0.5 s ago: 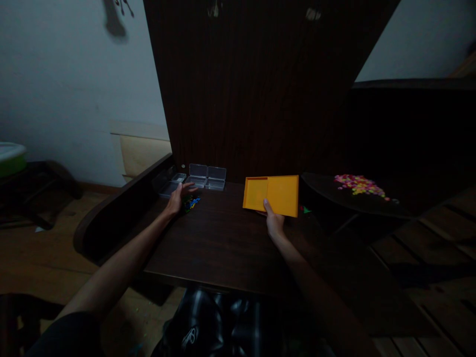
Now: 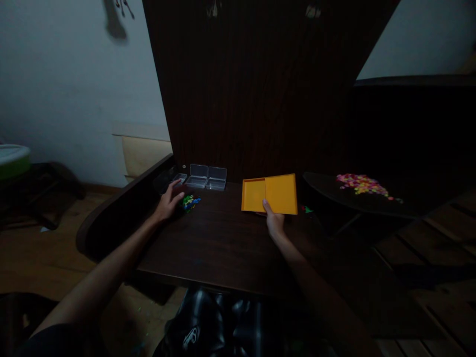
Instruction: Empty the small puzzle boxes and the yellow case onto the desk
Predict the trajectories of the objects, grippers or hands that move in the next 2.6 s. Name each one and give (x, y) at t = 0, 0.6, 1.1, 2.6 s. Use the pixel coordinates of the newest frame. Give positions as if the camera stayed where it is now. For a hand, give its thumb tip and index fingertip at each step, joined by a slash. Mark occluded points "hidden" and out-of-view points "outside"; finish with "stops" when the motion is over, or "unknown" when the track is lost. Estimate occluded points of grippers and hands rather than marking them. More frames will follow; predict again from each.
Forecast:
yellow hinged case: (269, 195) (256, 200) (245, 197) (242, 188)
left hand: (183, 193)/(183, 180) (199, 207)/(202, 196) stops
right hand: (263, 201)/(267, 196) (255, 205)/(258, 204) (250, 195)/(253, 194) (244, 187)/(248, 187)

